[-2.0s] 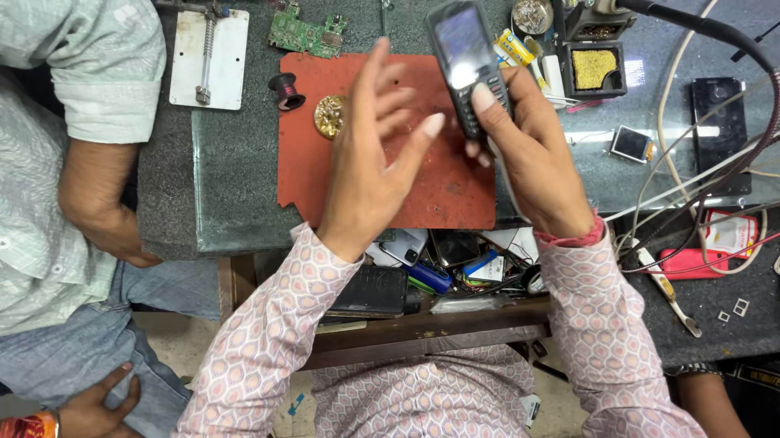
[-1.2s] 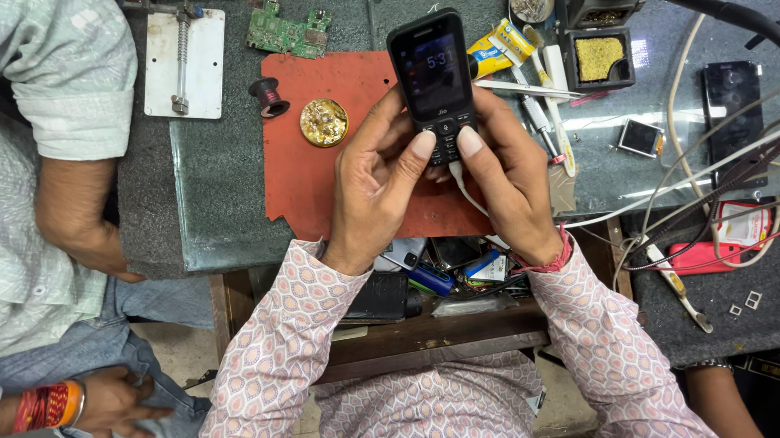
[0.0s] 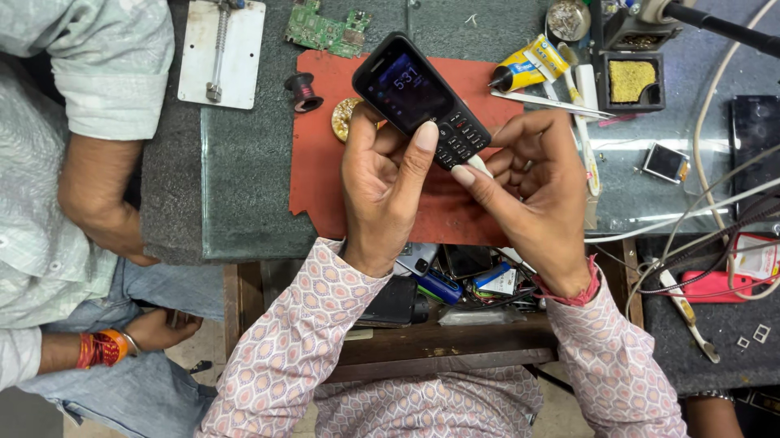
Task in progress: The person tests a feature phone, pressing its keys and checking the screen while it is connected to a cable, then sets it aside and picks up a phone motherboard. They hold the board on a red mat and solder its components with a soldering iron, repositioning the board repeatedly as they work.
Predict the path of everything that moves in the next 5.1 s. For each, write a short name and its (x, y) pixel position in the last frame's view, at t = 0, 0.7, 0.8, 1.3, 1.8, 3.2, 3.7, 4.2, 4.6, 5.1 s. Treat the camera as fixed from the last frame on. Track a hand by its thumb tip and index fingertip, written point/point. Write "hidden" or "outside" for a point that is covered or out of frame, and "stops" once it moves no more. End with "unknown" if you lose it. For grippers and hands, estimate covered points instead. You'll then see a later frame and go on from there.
black feature phone: (420, 101) (406, 69) (420, 71) (443, 66) (475, 75) (491, 91) (488, 110) (493, 114) stops
white charging cable: (479, 167) (486, 133) (491, 132) (505, 130) (533, 137) (540, 149) (528, 164) (532, 168) stops
left hand: (431, 133)/(416, 101) (418, 93)/(387, 53) (429, 96)/(398, 53) (452, 89)/(410, 40) (476, 89)/(415, 21) (499, 110)/(435, 47) (496, 136)/(438, 70) (503, 139)/(445, 73) stops
right hand: (464, 169)/(499, 136) (492, 140)/(489, 117) (494, 142)/(495, 118) (510, 141)/(516, 119) (535, 152)/(547, 131) (542, 159)/(550, 148) (526, 173)/(540, 160) (531, 177)/(545, 161) stops

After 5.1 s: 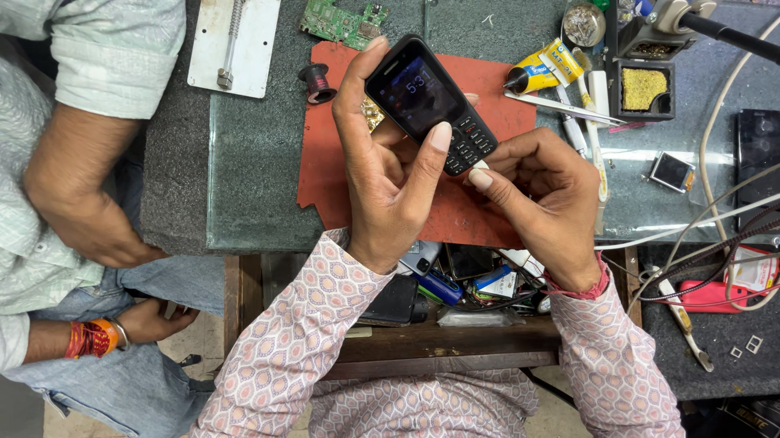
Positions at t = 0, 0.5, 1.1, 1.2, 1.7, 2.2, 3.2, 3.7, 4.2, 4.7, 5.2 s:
black feature phone: (430, 106) (432, 114) (438, 120) (440, 119) (443, 116) (447, 113) (446, 108) (448, 106) (478, 114) (505, 108) (551, 96)
white charging cable: (480, 167) (480, 174) (484, 178) (486, 178) (488, 177) (491, 176) (490, 173) (495, 169) (522, 188) (538, 184) (585, 172)
left hand: (443, 132)/(376, 60) (444, 140)/(377, 67) (448, 145)/(382, 74) (450, 146)/(384, 75) (453, 144)/(387, 71) (457, 140)/(388, 65) (474, 143)/(389, 61) (472, 141)/(385, 61) (487, 148)/(415, 53) (492, 142)/(448, 50) (500, 135)/(461, 39)
right hand: (481, 175)/(493, 160) (480, 185)/(491, 168) (482, 189)/(494, 172) (483, 190)/(495, 173) (487, 188)/(497, 173) (488, 187)/(499, 171) (485, 188)/(498, 169) (492, 180)/(504, 162) (484, 185)/(532, 111) (497, 171)/(537, 96) (539, 154)/(580, 94)

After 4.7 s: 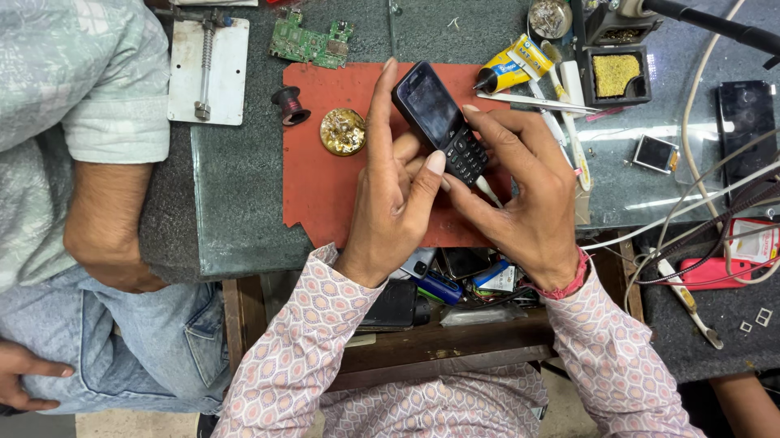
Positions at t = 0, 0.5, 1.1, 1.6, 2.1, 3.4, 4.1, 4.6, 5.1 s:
black feature phone: (441, 123) (481, 110) (726, 74) (617, 101) (504, 89) (742, 19) outside stops
white charging cable: (486, 189) (529, 172) (591, 173) (650, 175) (713, 158) hidden (750, 34) stops
round gold flux tin: (344, 131) (344, 131) (344, 131) (344, 131) (344, 131) (344, 131) (344, 131) (411, 29) outside
left hand: (436, 155)/(381, 72) (442, 147)/(391, 62) (445, 135)/(449, 74) (392, 90)/(386, 36) (337, 129)/(318, 79) (430, 174)/(439, 144) (345, 117)/(293, 16) (437, 20)/outside (324, 19)/outside
right hand: (449, 179)/(471, 107) (486, 159)/(514, 99) (696, 114)/(777, 83) (598, 147)/(681, 97) (511, 142)/(579, 75) (722, 59)/outside (686, 66)/outside (711, 60)/(751, 34) (710, 58)/(755, 27)

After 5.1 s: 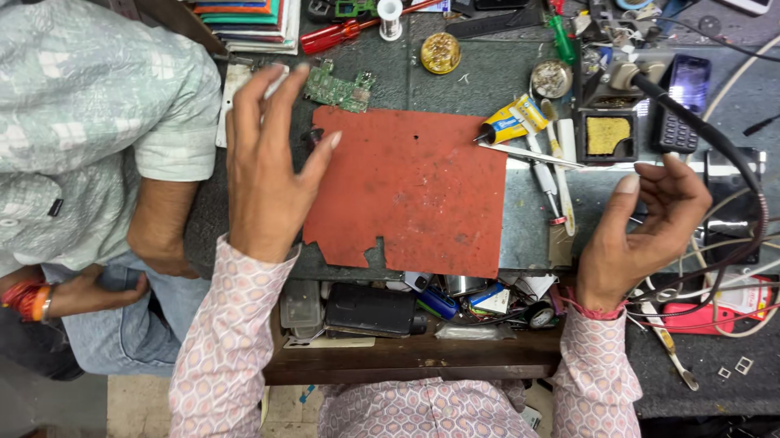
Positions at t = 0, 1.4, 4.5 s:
small black wire spool: (313, 137) (344, 59) hidden
black soldering iron: (682, 112) (561, 206) hidden
left hand: (336, 140)/(300, 75) (351, 73)/(342, 27) unknown
right hand: (632, 182)/(665, 166) (555, 191)/(544, 161) (523, 216)/(529, 198)

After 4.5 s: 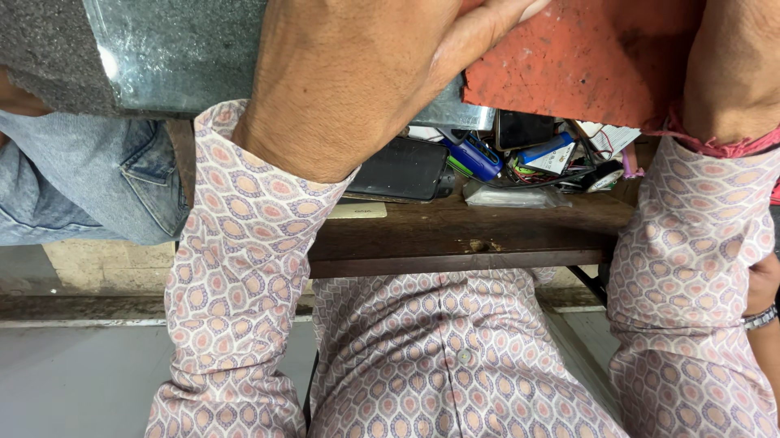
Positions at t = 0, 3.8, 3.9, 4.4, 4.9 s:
right hand: (698, 14)/outside outside outside outside outside

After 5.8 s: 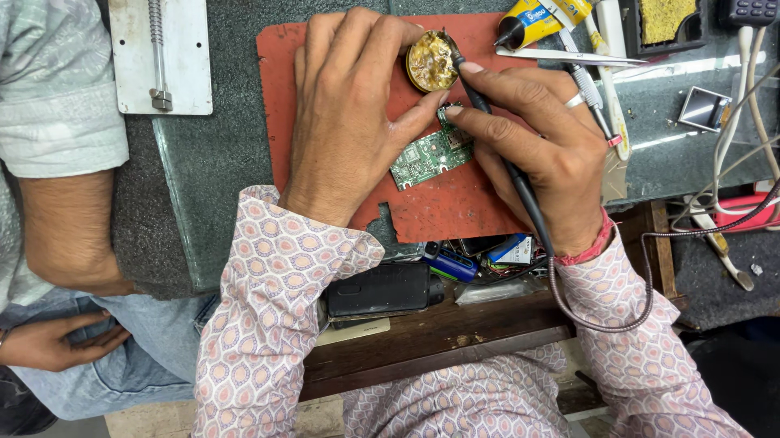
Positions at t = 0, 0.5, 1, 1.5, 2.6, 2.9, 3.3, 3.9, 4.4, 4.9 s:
round gold flux tin: (430, 62) (416, 32) stops
green phone motherboard: (430, 156) (430, 156) (456, 157) (459, 163) (459, 190) (462, 180) (455, 172) stops
black soldering iron: (506, 158) (624, 150) (663, 158) (647, 168) (658, 197) (653, 196) (617, 180) (611, 191) (611, 198) (615, 206)
left hand: (434, 96)/(411, 49) (412, 76)/(370, 32) (429, 145)/(417, 147) (481, 212)/(448, 143) (477, 187)/(473, 155) (488, 170)/(482, 138) (473, 153)/(465, 122) (468, 152)/(458, 125) (468, 158)/(457, 131) (471, 163)/(457, 135)
right hand: (473, 130)/(457, 107) (595, 95)/(565, 76) (584, 121)/(579, 120) (552, 140)/(561, 137) (549, 166)/(556, 167) (548, 160)/(560, 157) (526, 147)/(540, 139) (515, 150)/(531, 141) (515, 155)/(530, 150) (515, 159)/(532, 155)

